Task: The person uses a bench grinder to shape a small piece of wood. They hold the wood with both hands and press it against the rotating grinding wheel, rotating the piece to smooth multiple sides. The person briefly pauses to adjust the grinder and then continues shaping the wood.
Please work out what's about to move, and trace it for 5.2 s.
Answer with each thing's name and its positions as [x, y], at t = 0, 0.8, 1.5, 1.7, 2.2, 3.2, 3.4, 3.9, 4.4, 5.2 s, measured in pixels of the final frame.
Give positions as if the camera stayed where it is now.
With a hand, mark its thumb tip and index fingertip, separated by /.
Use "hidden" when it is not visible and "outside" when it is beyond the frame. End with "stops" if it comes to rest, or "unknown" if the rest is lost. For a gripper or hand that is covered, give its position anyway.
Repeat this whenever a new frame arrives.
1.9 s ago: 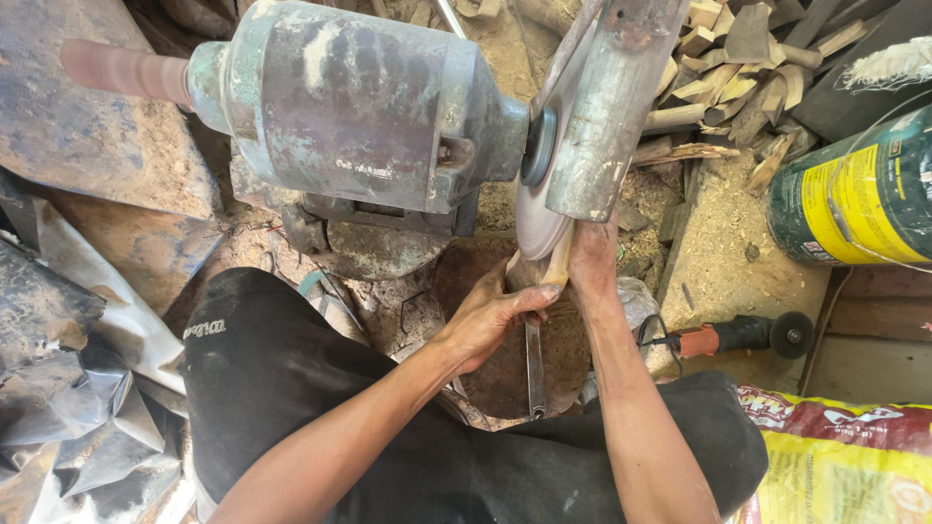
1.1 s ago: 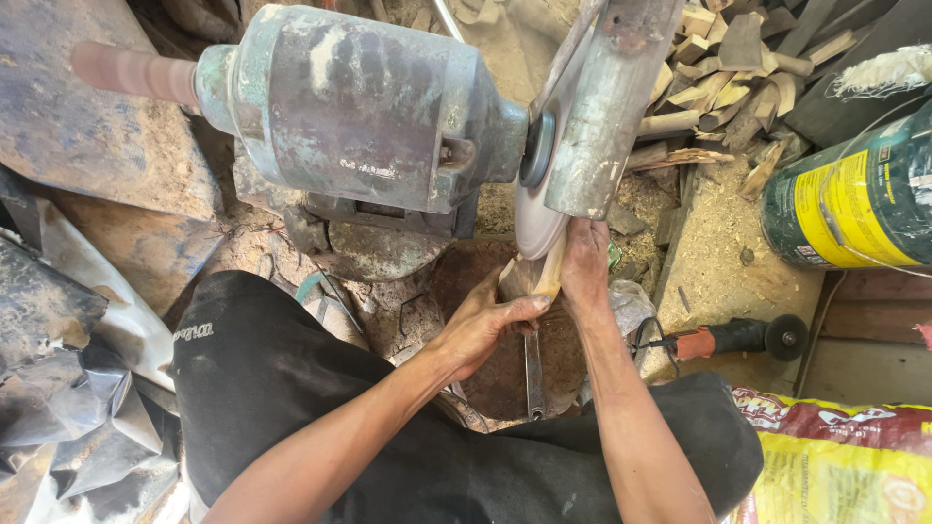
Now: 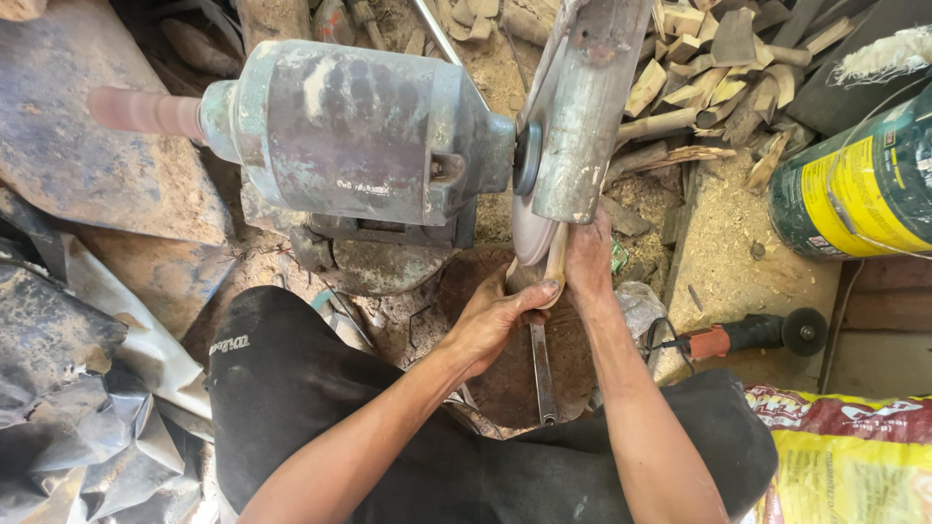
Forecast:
left hand: [551, 287]/[545, 265] [546, 292]/[541, 267] [543, 307]/[532, 273] [539, 314]/[519, 278] [560, 304]/[535, 261] [553, 299]/[509, 261] [552, 302]/[518, 260] [547, 311]/[512, 270] [547, 323]/[508, 277] [556, 290]/[544, 265]
right hand: [577, 200]/[557, 193] [570, 204]/[558, 189] [570, 214]/[546, 211] [572, 215]/[557, 194] [598, 204]/[578, 184] [578, 207]/[560, 188] [575, 206]/[558, 190] [576, 211]/[549, 213] [577, 217]/[558, 196] [583, 208]/[572, 183]

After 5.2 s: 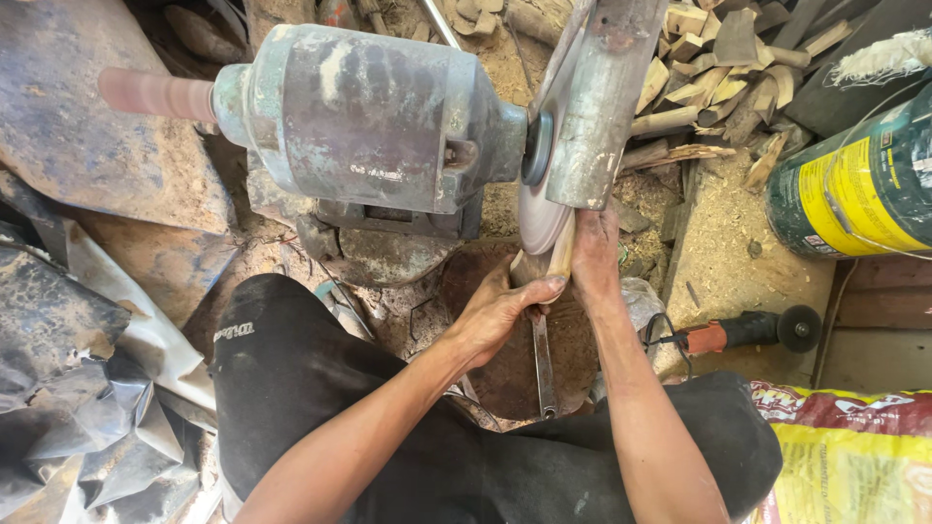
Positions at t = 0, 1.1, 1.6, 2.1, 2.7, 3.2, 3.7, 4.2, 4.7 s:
left hand: [559, 284]/[546, 261] [545, 309]/[527, 272] [553, 331]/[497, 283] [566, 295]/[508, 251] [563, 288]/[522, 250] [557, 293]/[510, 255] [554, 304]/[500, 268] [552, 315]/[501, 273] [551, 327]/[509, 281]
right hand: [586, 204]/[574, 179] [577, 215]/[561, 194] [588, 233]/[587, 208] [598, 205]/[574, 193] [588, 196]/[564, 191] [584, 204]/[568, 194] [581, 211]/[552, 201] [580, 211]/[562, 192] [577, 225]/[571, 199]

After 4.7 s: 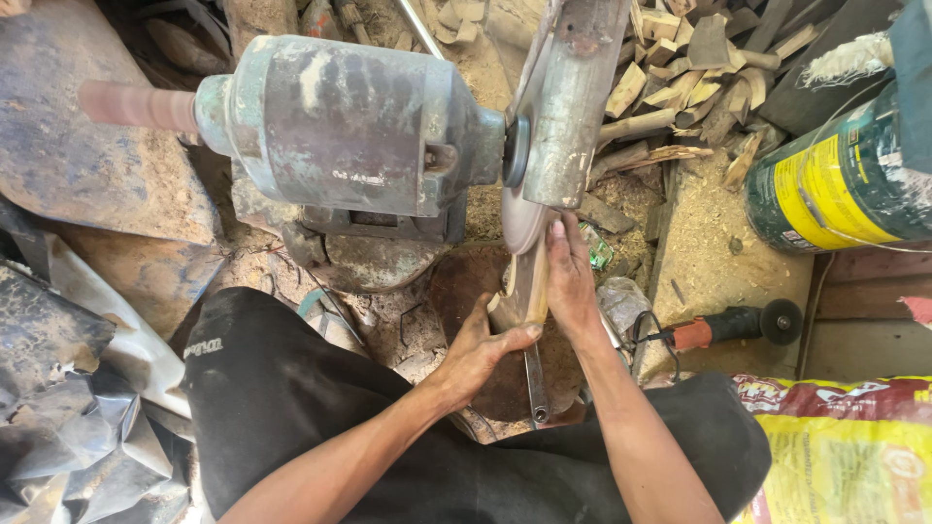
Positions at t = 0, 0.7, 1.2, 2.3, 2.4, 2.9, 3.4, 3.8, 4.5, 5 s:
curved piece of wood: [526, 281] [533, 270] [527, 280] [523, 292] [525, 295] [537, 279] [529, 282] [523, 286] [555, 334] [500, 315]
left hand: [538, 330]/[498, 286] [543, 284]/[533, 268] [533, 295]/[509, 273] [524, 338]/[496, 301] [535, 342]/[487, 300] [551, 320]/[488, 271] [551, 305]/[484, 263] [541, 313]/[482, 273] [514, 366]/[515, 295] [471, 296]/[465, 265]
right hand: [560, 230]/[555, 205] [563, 198]/[555, 191] [559, 217]/[546, 206] [558, 232]/[546, 208] [563, 242]/[557, 220] [591, 223]/[567, 201] [569, 215]/[550, 202] [565, 217]/[539, 208] [603, 296]/[558, 304] [525, 307]/[492, 298]

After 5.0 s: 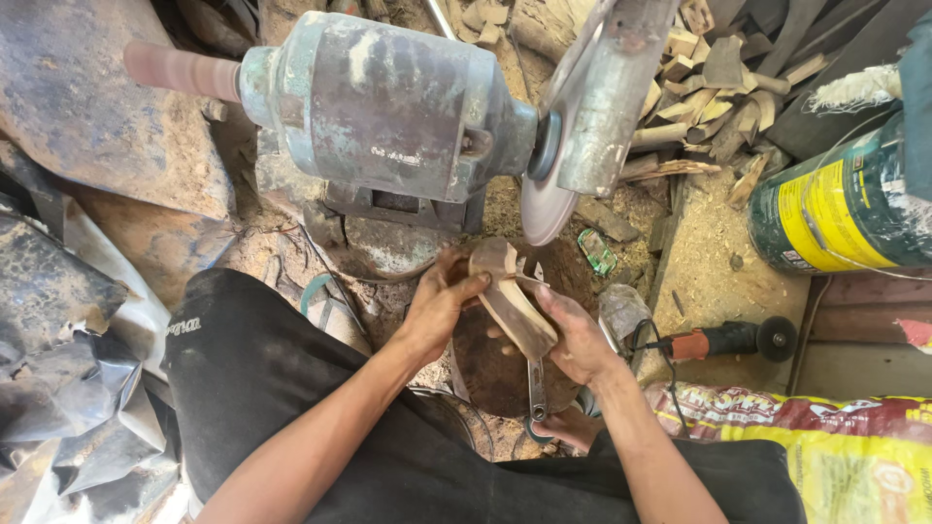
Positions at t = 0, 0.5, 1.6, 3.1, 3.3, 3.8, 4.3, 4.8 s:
curved piece of wood: [511, 300] [507, 260] [514, 255] [516, 246] [517, 246] [507, 261] [510, 250] [508, 246]
left hand: [485, 277]/[480, 249] [484, 206]/[484, 200] [503, 208]/[484, 181] [509, 204]/[486, 186] [511, 207]/[490, 187] [495, 218]/[485, 210] [491, 204]/[501, 218] [498, 200]/[504, 213]
right hand: [538, 293]/[503, 284] [490, 317]/[503, 269] [494, 313]/[507, 266] [478, 309]/[499, 264] [478, 307]/[498, 267] [468, 316]/[494, 277] [461, 305]/[491, 276] [461, 300]/[490, 268]

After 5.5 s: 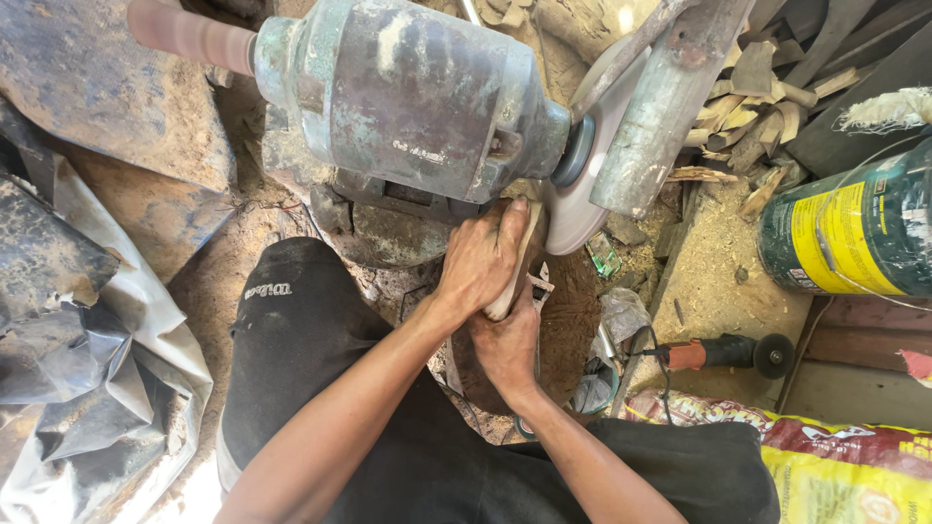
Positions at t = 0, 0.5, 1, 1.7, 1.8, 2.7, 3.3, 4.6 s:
curved piece of wood: [521, 250] [526, 252] [529, 256] [497, 284] [483, 300] [502, 336] [558, 288] [617, 264]
left hand: [515, 203]/[519, 213] [518, 196]/[518, 211] [518, 205]/[507, 207] [463, 233]/[468, 230] [458, 234]/[469, 234] [511, 272]/[543, 298] [547, 322]/[545, 304] [643, 285]/[638, 278]
right hand: [466, 302]/[500, 269] [487, 307]/[508, 270] [495, 316]/[514, 276] [488, 347]/[531, 305] [497, 346]/[508, 315] [556, 303]/[540, 277] [597, 280]/[597, 243] [597, 225]/[582, 191]

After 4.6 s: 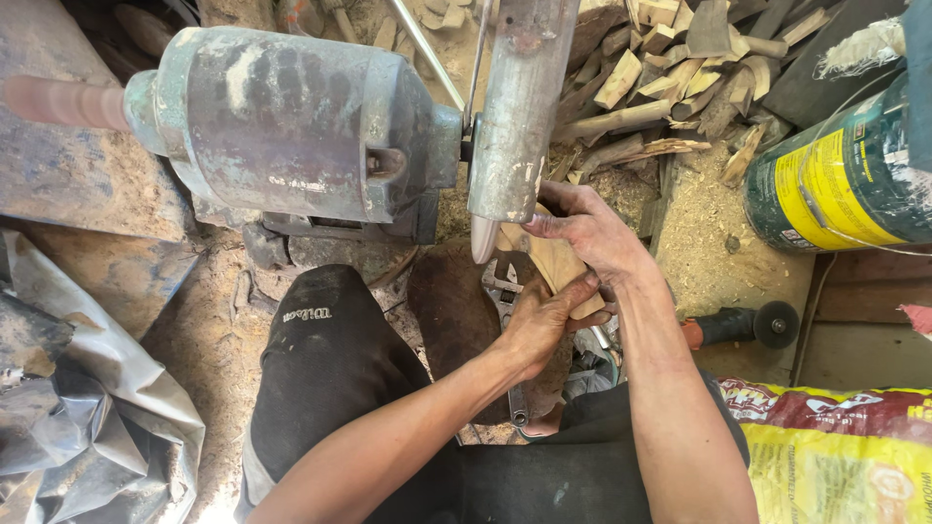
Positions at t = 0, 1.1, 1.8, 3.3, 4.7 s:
curved piece of wood: [559, 262] [526, 282] [496, 335] [513, 277] [500, 284]
left hand: [590, 280]/[591, 270] [509, 327]/[506, 298] [450, 285]/[461, 274] [512, 347]/[498, 294] [480, 315]/[466, 268]
right hand: [521, 227]/[512, 191] [565, 250]/[563, 224] [486, 372]/[508, 313] [546, 233]/[535, 199] [534, 301]/[527, 244]

